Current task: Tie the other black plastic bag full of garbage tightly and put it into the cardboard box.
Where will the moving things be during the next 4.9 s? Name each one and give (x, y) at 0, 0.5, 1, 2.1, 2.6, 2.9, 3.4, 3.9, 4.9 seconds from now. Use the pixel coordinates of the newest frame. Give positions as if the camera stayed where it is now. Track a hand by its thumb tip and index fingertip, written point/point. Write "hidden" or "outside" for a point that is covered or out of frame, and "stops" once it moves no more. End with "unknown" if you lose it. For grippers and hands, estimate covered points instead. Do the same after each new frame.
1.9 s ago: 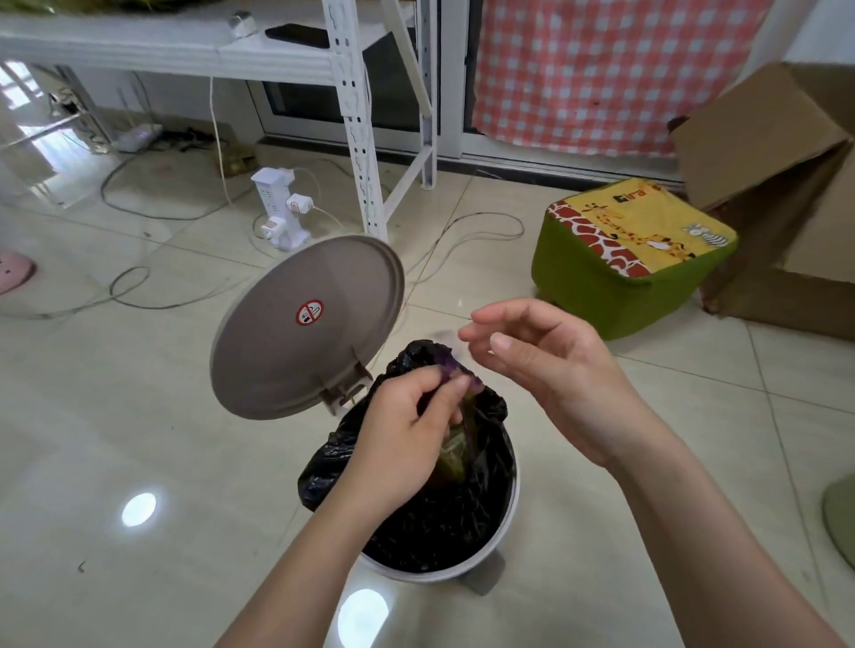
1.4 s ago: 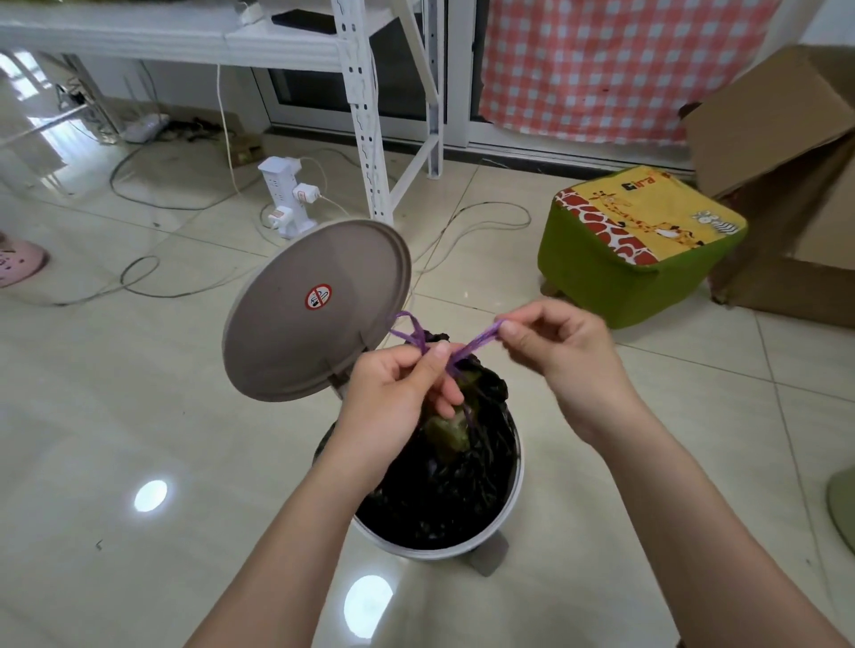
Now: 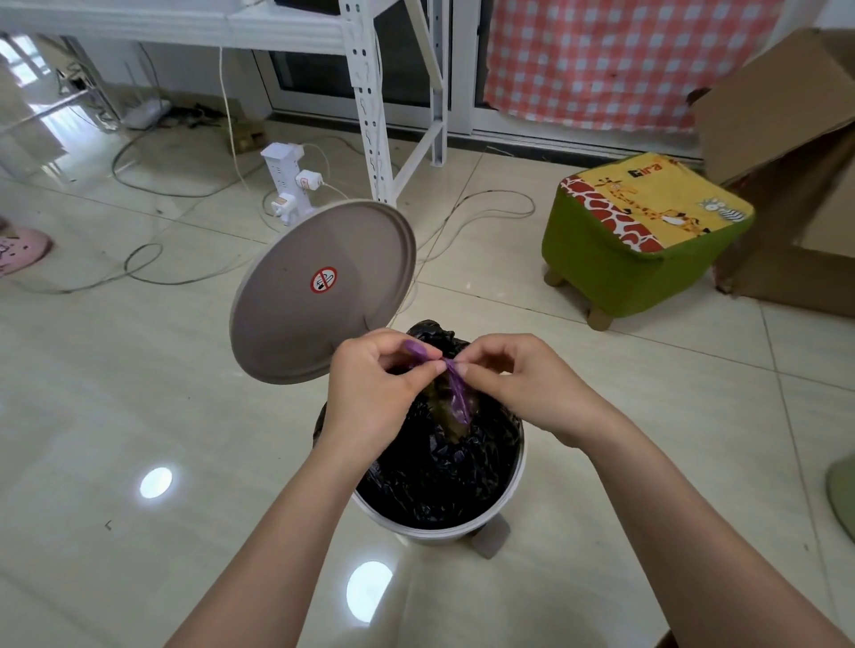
left hand: (443, 362)/(442, 355) (406, 366)/(388, 388) (443, 347)/(455, 367) (454, 371)/(459, 379) (450, 365)/(456, 371) (454, 372)/(456, 372) (445, 390)/(437, 366) (437, 378)/(433, 361) (460, 399)/(465, 376)
right hand: (454, 366)/(448, 373) (556, 321)/(579, 330) (514, 306)/(502, 290) (522, 303)/(514, 305) (497, 356)/(485, 349) (448, 393)/(466, 377) (457, 380)/(448, 368) (466, 385)/(456, 370) (463, 380)/(471, 372)

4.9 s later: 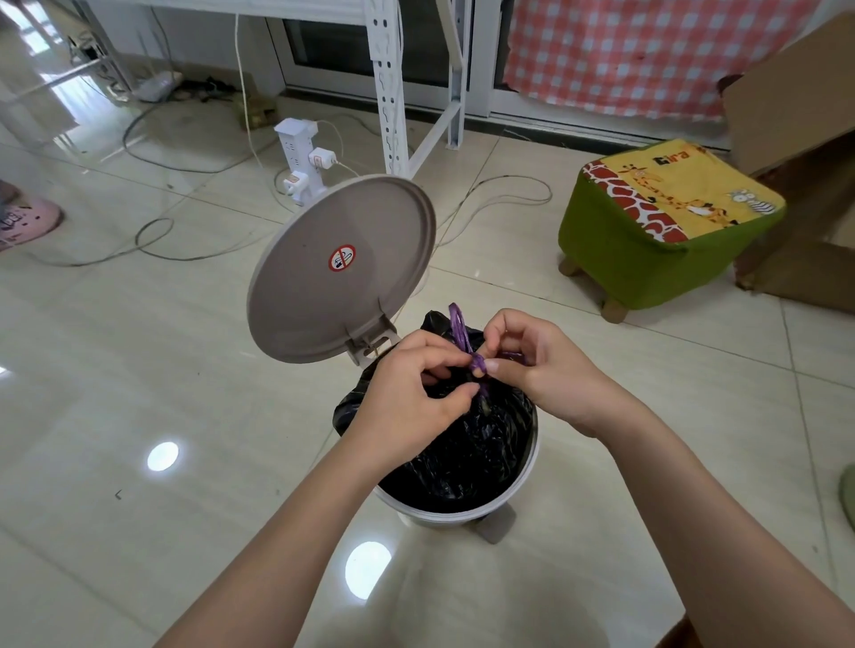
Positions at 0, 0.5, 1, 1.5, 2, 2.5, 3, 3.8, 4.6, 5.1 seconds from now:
full black garbage bag with purple drawstring: (457, 434) (456, 423) (453, 420) (453, 418) (446, 410) (454, 381) (475, 369) (495, 312) (797, 148) hidden
left hand: (477, 383)/(484, 361) (450, 378)/(443, 384) (434, 407)/(423, 410) (429, 463)/(398, 344) (384, 452)/(381, 389) (384, 388)/(372, 351) (449, 403)/(385, 320) (457, 324)/(405, 237) outside unknown
right hand: (481, 364)/(490, 357) (489, 354)/(507, 344) (522, 350)/(534, 346) (485, 471)/(506, 358) (489, 417)/(491, 369) (510, 362)/(504, 338) (547, 328)/(538, 301) (604, 270)/(593, 241) unknown

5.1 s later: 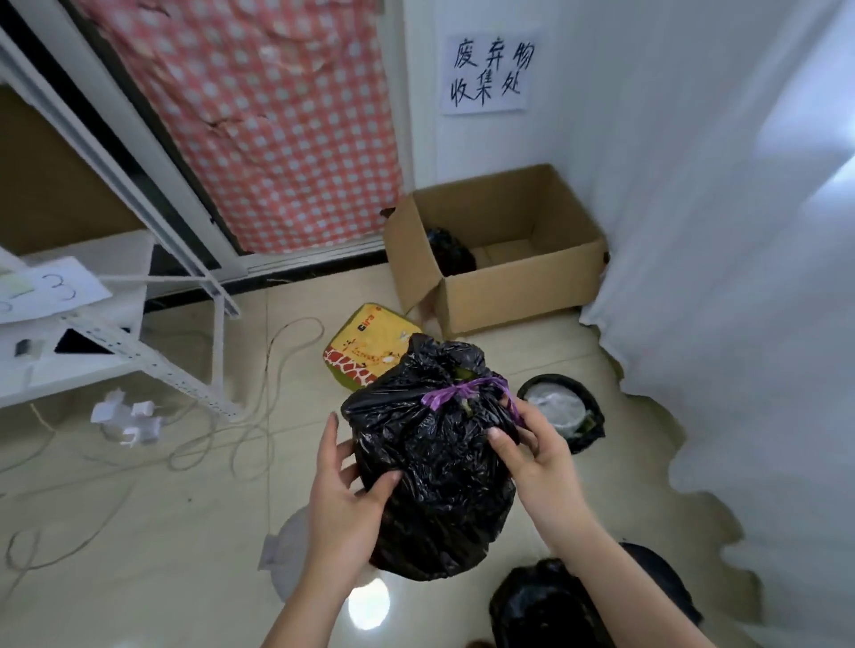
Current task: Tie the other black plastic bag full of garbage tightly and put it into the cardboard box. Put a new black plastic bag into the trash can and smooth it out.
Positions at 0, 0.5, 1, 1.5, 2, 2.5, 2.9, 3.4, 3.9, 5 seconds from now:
full black garbage bag with purple drawstring: (434, 457) (475, 334) (508, 234) (513, 148) (515, 177) (504, 230) (491, 240) (492, 243) (492, 243) hidden
left hand: (397, 470)/(339, 408) (413, 298)/(408, 256) (462, 168)/(466, 153) (482, 98)/(480, 86) (483, 150)/(486, 135) (484, 216)/(485, 207) (478, 229)/(466, 221) (471, 229)/(470, 202) (491, 246)/(505, 219) (658, 554)/(694, 565)
right hand: (486, 429)/(487, 399) (539, 281)/(540, 253) (562, 164)/(567, 149) (552, 92)/(558, 71) (538, 142)/(538, 121) (523, 210)/(525, 199) (511, 226)/(510, 213) (518, 242)/(516, 215) (533, 278)/(548, 259) (638, 611)/(661, 626)

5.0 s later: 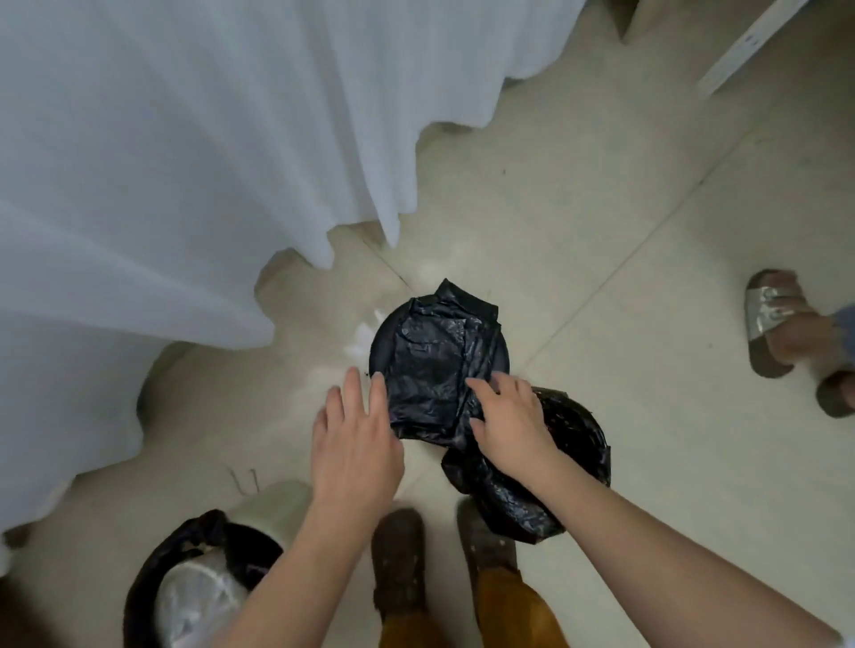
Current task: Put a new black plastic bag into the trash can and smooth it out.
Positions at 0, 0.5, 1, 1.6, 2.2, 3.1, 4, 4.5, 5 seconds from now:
new empty black plastic bag: (434, 367) (436, 373) (520, 428) outside outside hidden hidden hidden outside
left hand: (388, 429)/(373, 369) (377, 415)/(375, 373) (504, 388)/(511, 406) (720, 640)/outside outside unknown
right hand: (473, 413)/(470, 373) (447, 374)/(435, 364) (548, 470)/(534, 432) outside/(758, 642) outside unknown

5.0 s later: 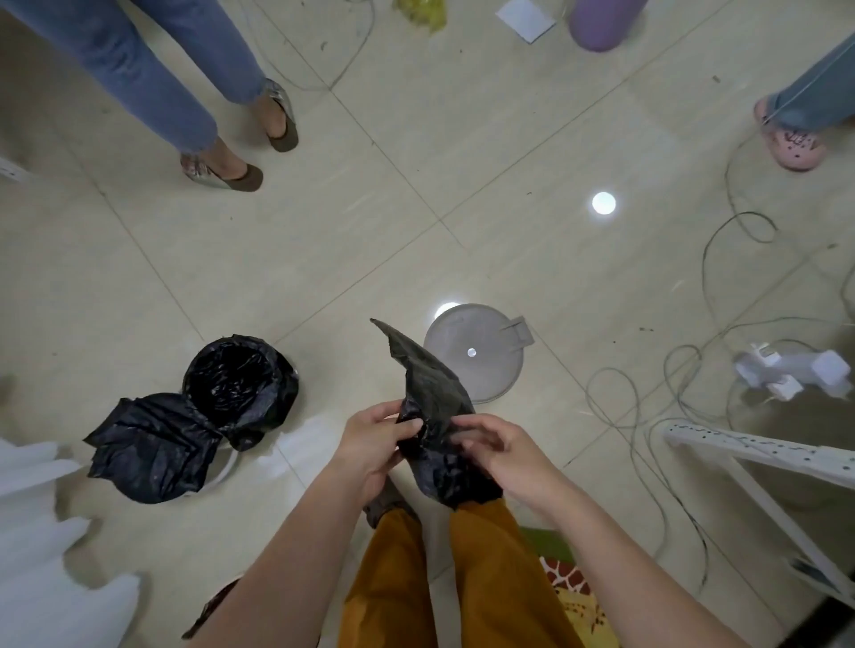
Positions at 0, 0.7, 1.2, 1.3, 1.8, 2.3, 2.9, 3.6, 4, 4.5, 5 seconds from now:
new empty black plastic bag: (438, 425) (412, 415) (445, 426) (449, 418) (442, 437) (442, 438) (429, 414) (437, 414) (422, 418) (391, 424) (379, 419)
left hand: (421, 426)/(418, 407) (390, 447)/(371, 431) (446, 404)/(453, 412) (455, 404)/(462, 412) (401, 435)/(405, 433) (383, 445)/(391, 435) (419, 471)/(437, 448) (429, 433)/(430, 410) (350, 429)/(353, 437) (302, 437)/(293, 425) (321, 422)/(324, 430)
right hand: (465, 445)/(446, 421) (472, 436)/(473, 412) (460, 425)/(473, 391) (461, 420)/(463, 400) (489, 431)/(489, 439) (519, 430)/(536, 413) (436, 413)/(434, 414) (450, 421)/(445, 411) (494, 407)/(494, 402) (470, 416)/(467, 402) (431, 419)/(425, 416)

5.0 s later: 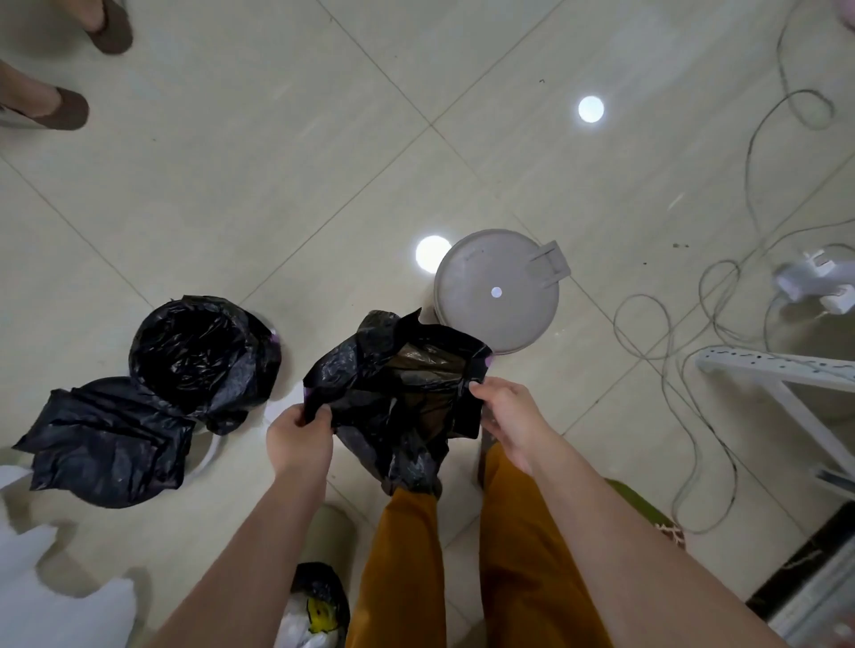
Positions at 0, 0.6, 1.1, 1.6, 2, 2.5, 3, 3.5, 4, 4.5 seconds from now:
new empty black plastic bag: (398, 394) (384, 367) (385, 360) (404, 360) (410, 361) (421, 359) (439, 362) (437, 364) (422, 377) (399, 367)
left hand: (321, 406)/(327, 416) (345, 386)/(352, 391) (362, 377)/(368, 374) (373, 378)/(378, 373) (373, 379)/(377, 373) (388, 381)/(398, 377) (410, 383)/(418, 386) (404, 390)/(411, 387) (366, 391)/(378, 392) (336, 418)/(335, 397)
right hand: (467, 388)/(458, 384) (482, 350)/(484, 350) (486, 348)/(479, 348) (492, 343)/(487, 345) (519, 338)/(551, 319) (638, 269)/(629, 268) (648, 225)/(639, 228) (613, 267)/(637, 262) (481, 373)/(496, 366) (455, 388)/(469, 341)

